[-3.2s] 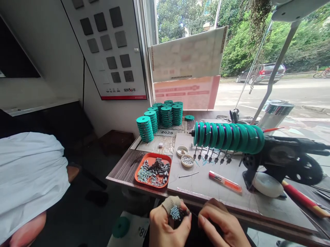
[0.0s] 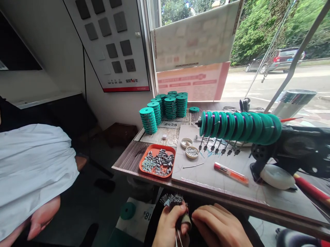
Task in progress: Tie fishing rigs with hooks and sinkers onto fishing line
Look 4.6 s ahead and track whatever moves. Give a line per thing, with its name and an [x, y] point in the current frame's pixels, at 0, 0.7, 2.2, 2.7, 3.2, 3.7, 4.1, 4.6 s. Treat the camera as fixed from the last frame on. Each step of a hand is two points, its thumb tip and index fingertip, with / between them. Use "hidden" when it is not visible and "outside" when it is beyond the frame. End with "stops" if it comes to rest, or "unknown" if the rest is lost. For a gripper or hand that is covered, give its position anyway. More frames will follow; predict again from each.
bundle of wire pins with grey beads: [173, 201] [175, 202] [159, 166] [178, 200] [176, 202] [176, 203] [178, 206] [182, 218]
left hand: [186, 202]/[182, 209] [187, 202]/[183, 216] [166, 173]/[168, 168] [184, 200]/[184, 205] [182, 201]/[183, 207] [181, 201]/[183, 208] [183, 205]/[181, 203] [190, 206]/[189, 213]
right hand: [199, 218]/[194, 224] [198, 218]/[193, 225] [206, 212]/[201, 215] [202, 216]/[196, 219] [201, 215]/[195, 220] [201, 215]/[195, 220] [204, 209]/[205, 223] [203, 211]/[202, 220]

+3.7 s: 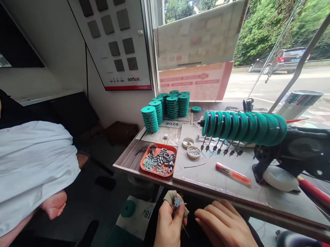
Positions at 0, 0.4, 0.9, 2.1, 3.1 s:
bundle of wire pins with grey beads: [177, 202] [179, 205] [183, 217] [168, 192] [164, 195]
left hand: [182, 200]/[183, 207] [184, 205]/[182, 202] [191, 206]/[189, 212] [177, 191]/[180, 206] [174, 197]/[175, 213]
right hand: [202, 214]/[196, 220] [206, 209]/[206, 223] [205, 210]/[203, 219] [193, 225]/[199, 239] [186, 232]/[195, 243]

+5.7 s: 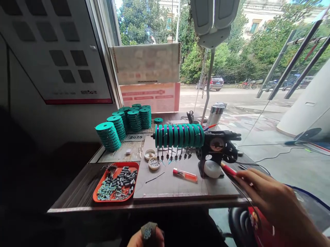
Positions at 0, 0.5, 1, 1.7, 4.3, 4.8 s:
thin fishing line: hidden hidden [156, 241] [154, 244] outside [155, 239]
right hand: [235, 178]/[235, 184] [239, 171]/[235, 178] [166, 239]/outside [166, 239]/outside unknown

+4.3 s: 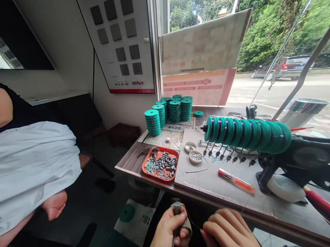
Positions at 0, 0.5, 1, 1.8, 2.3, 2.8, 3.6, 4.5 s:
bundle of wire pins with grey beads: [177, 207] [182, 213] [182, 217] [124, 177] [143, 186] [160, 194] [166, 204] [176, 219]
thin fishing line: [197, 226] [196, 217] hidden hidden hidden hidden [191, 222] [192, 219]
left hand: [187, 210]/[182, 214] [189, 215]/[187, 219] [190, 218]/[191, 220] [143, 170]/[144, 179] [158, 167]/[159, 169] [186, 209]/[176, 196] [187, 214]/[176, 201] [192, 220]/[186, 206]

